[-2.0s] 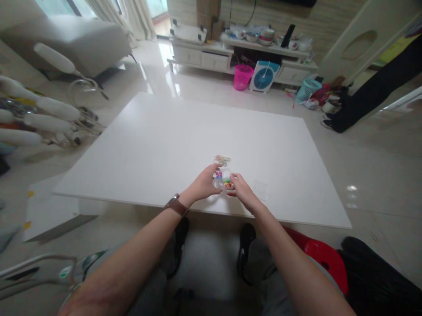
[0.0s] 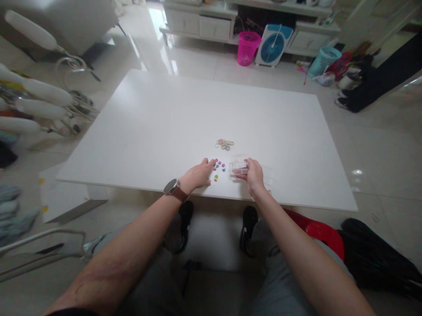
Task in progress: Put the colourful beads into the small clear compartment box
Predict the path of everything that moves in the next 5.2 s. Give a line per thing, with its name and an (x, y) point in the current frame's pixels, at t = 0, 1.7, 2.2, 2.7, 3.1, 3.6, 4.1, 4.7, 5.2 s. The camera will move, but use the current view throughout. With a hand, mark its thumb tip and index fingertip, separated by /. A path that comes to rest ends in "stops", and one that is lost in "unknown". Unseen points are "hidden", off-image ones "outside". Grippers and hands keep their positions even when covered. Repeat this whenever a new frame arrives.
left hand: (209, 182)/(214, 167) (208, 172)/(212, 168) (232, 180)/(236, 179) (222, 164)/(226, 163) (208, 182)/(216, 161) (209, 184)/(220, 158) (214, 185)/(224, 164) (220, 176)/(224, 170) (217, 173)/(220, 172)

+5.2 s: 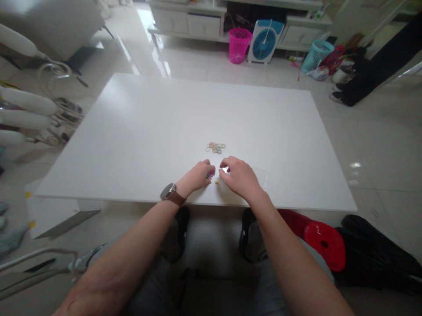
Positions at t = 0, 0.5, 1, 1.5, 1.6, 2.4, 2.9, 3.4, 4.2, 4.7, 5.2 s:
bunch of colourful beads: (210, 176) (197, 169) (200, 171) (197, 170) (195, 168) (195, 170) (200, 174) stops
left hand: (208, 179)/(212, 178) (196, 171)/(200, 170) (198, 178)/(203, 168) (195, 174)/(199, 172) (194, 173)/(198, 171) (195, 168)/(198, 168) (201, 181)/(204, 166) (192, 170)/(198, 170) (192, 164)/(196, 164) (194, 163)/(196, 162) (190, 185)/(198, 161)

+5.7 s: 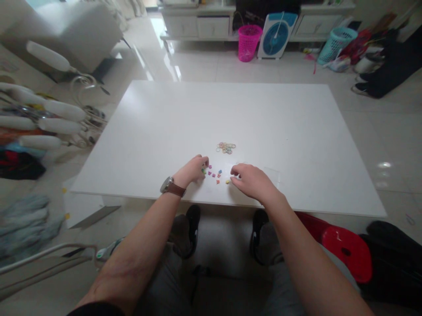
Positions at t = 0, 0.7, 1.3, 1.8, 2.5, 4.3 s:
bunch of colourful beads: (210, 173) (209, 173) (211, 173) (213, 175) (217, 177) (222, 178)
left hand: (201, 175)/(207, 169) (198, 177)/(205, 167) (204, 180)/(207, 169) (195, 173)/(199, 172) (209, 174)/(214, 178) (215, 173)/(214, 168)
right hand: (232, 177)/(232, 177) (233, 177)/(232, 178) (232, 179)/(231, 179) (229, 181)/(229, 180) (230, 182)/(229, 181) (177, 203)/(178, 184)

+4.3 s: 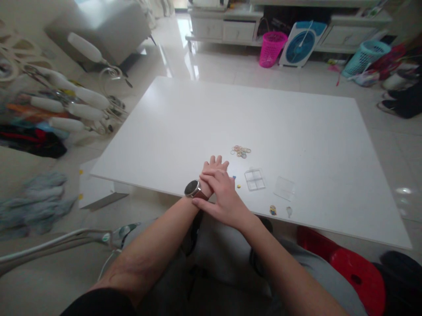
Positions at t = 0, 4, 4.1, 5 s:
bunch of colourful beads: (235, 181) (235, 181) (235, 181) (225, 176)
right hand: (193, 200)/(196, 181) (214, 181)/(212, 186) (214, 181)/(212, 187) (236, 165)/(233, 173)

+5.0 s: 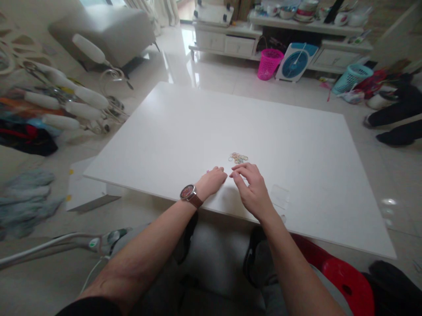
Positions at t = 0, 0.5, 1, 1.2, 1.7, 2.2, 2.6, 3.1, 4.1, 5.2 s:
small clear compartment box: (250, 185) (250, 185) (250, 185) (250, 185) (250, 185) (250, 185) (250, 185) (250, 183) (239, 186) (232, 190)
green bead: hidden hidden hidden hidden (221, 175) (221, 175) (221, 175) (221, 174) hidden (238, 178)
right hand: (234, 173)/(230, 180) (242, 177)/(241, 179) (243, 185)/(243, 185) (242, 183)/(241, 183) (241, 184)/(241, 184) (240, 184)/(239, 184) (242, 192)/(240, 190) (240, 196)/(240, 194) (236, 199)/(234, 195) (239, 181)/(238, 181)

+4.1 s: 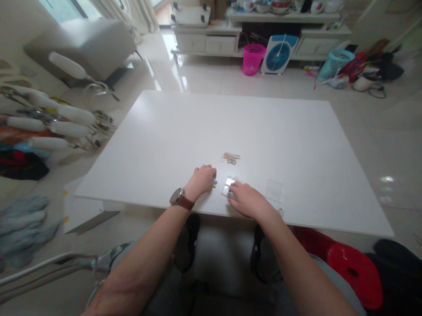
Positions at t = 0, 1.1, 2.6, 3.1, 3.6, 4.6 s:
green bead: hidden (230, 179) (223, 184) stops
blue bead: (213, 181) (213, 181) (213, 181) (213, 181) (216, 179) (226, 173)
left hand: (209, 179)/(214, 180) (230, 181)/(231, 181) (211, 172)/(216, 170) (211, 174)/(216, 173) (213, 181)/(216, 183) (228, 174)/(230, 176)
right hand: (231, 199)/(230, 195) (232, 181)/(230, 181) (227, 182)/(227, 185) (228, 180)/(228, 183) (233, 183)/(235, 187) (228, 176)/(225, 176)

